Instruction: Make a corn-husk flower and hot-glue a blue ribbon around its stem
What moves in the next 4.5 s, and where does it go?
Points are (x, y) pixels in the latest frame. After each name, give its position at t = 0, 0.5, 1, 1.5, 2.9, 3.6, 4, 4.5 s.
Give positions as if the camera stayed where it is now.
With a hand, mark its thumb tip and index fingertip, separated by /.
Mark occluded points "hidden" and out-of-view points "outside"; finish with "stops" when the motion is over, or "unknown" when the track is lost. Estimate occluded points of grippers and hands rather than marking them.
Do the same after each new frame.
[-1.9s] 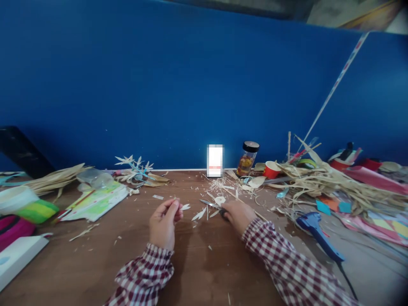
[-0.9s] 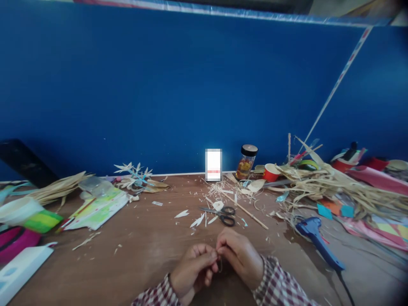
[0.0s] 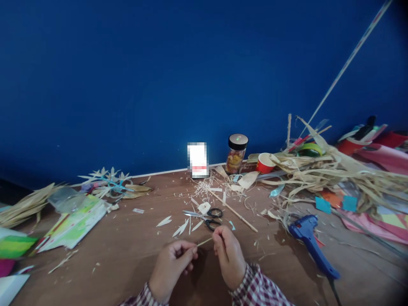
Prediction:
black-handled scissors: (207, 217) (207, 217) (205, 218) (212, 215) (189, 285) (193, 289) (193, 290) hidden
thin corn-husk strip: (204, 242) (191, 256) (176, 265) (174, 267) (178, 256) (176, 260) (177, 260) (178, 264)
left hand: (197, 245)/(197, 250) (183, 267)/(183, 271) (167, 281)/(170, 283) (165, 284)/(168, 286) (168, 273)/(170, 273) (167, 279)/(173, 271) (169, 276)/(173, 269) (168, 274)/(171, 276)
right hand: (218, 236)/(214, 241) (210, 242)/(206, 242) (216, 223)/(213, 223) (215, 223)/(213, 218) outside/(189, 304) outside/(184, 303) outside/(184, 304) unknown

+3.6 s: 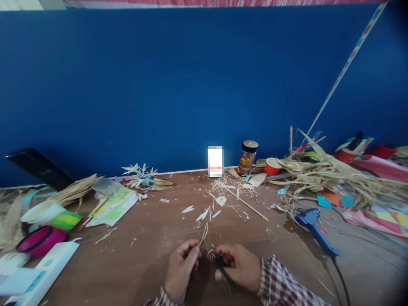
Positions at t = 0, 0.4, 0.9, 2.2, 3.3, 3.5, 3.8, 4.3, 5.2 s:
thin corn-husk strip: (204, 234) (204, 234) (206, 237) (205, 238) (206, 240) (208, 241) (207, 240) (205, 240) (207, 235)
left hand: (199, 245)/(201, 243) (200, 244)/(200, 242) (200, 242)/(200, 246) (200, 243)/(200, 252) (202, 249)/(200, 256) (202, 249)/(201, 255) (203, 248)/(200, 256) (203, 247)/(200, 257) (202, 247)/(202, 249)

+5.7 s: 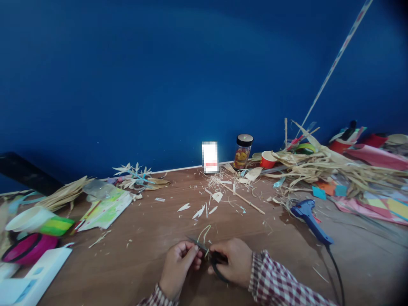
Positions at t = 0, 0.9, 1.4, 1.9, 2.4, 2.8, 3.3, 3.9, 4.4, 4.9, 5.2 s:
black-handled scissors: (211, 254) (233, 234) (221, 228) (216, 229) (233, 204) (237, 192) (239, 195) stops
thin corn-husk strip: (203, 234) (205, 227) (205, 227) (205, 227) (205, 227) (205, 227) (205, 227) (208, 220) (210, 214) (209, 218) (211, 218)
left hand: (200, 245)/(199, 251) (196, 195)/(198, 197) (222, 232)/(221, 239) (209, 234)/(210, 239) (188, 202)/(188, 201) (177, 194)/(177, 190) (190, 205)/(189, 206) (207, 221)/(213, 216) (207, 219)/(212, 220) (209, 220)/(214, 222) (210, 221)/(216, 223)
right hand: (211, 271)/(215, 265) (227, 241)/(232, 233) (229, 246)/(227, 228) (226, 244)/(223, 223) (237, 213)/(237, 206) (241, 196)/(239, 193) (214, 221)/(210, 219) (213, 217)/(212, 218) (216, 211)/(212, 212) (210, 217)/(210, 216) (214, 211)/(213, 213)

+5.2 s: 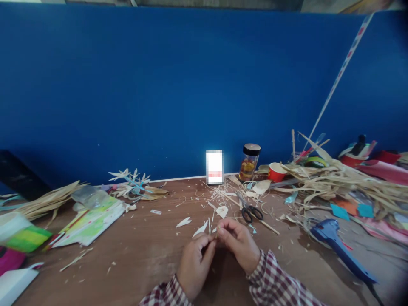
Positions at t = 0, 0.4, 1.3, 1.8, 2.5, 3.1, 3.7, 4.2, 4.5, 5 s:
thin corn-husk strip: (216, 236) (222, 240) (215, 247) (215, 247) (214, 246) (212, 250) (213, 248) (213, 242) (215, 243) (217, 244)
pronged corn-husk petal piece: (184, 223) (185, 222) (211, 226) (212, 226) (211, 228) (208, 226) (212, 225) (213, 226) (217, 228) (218, 232)
left hand: (216, 241)/(223, 244) (181, 222)/(183, 220) (211, 233)/(209, 231) (212, 235)/(210, 232) (213, 236)/(211, 234) (210, 235)/(208, 233) (215, 236)/(213, 234) (213, 235)/(213, 238) (216, 239)/(218, 241) (219, 241)/(218, 248)
right hand: (220, 227)/(219, 230) (221, 224)/(221, 227) (214, 233)/(222, 234) (215, 233)/(223, 233) (213, 236)/(219, 233) (211, 238)/(209, 243) (213, 234)/(215, 244) (216, 232)/(214, 233) (217, 230)/(218, 238) (218, 228)/(220, 241)

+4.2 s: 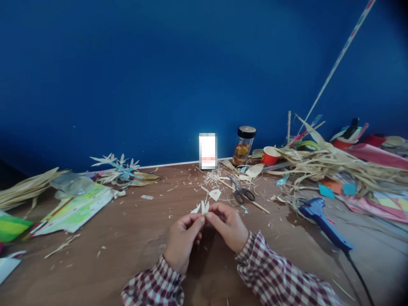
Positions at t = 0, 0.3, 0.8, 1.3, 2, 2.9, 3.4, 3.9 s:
left hand: (205, 217)/(205, 219) (208, 220)/(209, 222) (211, 222)/(210, 228) (212, 222)/(212, 226) (210, 220)/(214, 227) (208, 219)/(210, 226) stops
right hand: (207, 214)/(205, 214) (209, 212)/(209, 220) (210, 210)/(211, 222) (212, 208)/(212, 219) (210, 212)/(211, 220) (209, 213)/(207, 219) (208, 216)/(209, 219) (211, 214)/(212, 219)

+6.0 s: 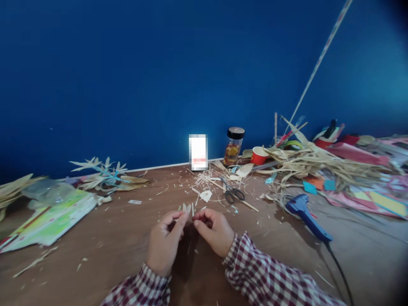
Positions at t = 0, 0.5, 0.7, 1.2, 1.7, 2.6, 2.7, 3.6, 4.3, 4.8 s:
blue hot glue gun: (303, 211) (303, 211) (303, 210) (325, 213) (322, 213) outside outside (281, 216) (258, 210) (233, 193)
thin corn-husk strip: hidden hidden hidden hidden (177, 214) (177, 214) (177, 214) (177, 214) (178, 213) (171, 201)
pronged corn-husk petal piece: (186, 210) (185, 209) (186, 210) (188, 211) (217, 230) stops
left hand: (187, 216)/(187, 213) (188, 216)/(185, 213) (190, 218)/(186, 214) (191, 219)/(187, 215) (233, 231)/(232, 222) (294, 209)/(293, 225) (296, 208)/(293, 222) (174, 227)/(177, 224) (178, 213)/(176, 219) (170, 205)/(173, 206)
right hand: (194, 221)/(193, 221) (277, 226)/(274, 217) (308, 221)/(311, 213) (340, 232)/(342, 222) (341, 235)/(341, 224) outside outside (297, 224)/(286, 226) (264, 226)/(261, 242) (225, 210)/(222, 207)

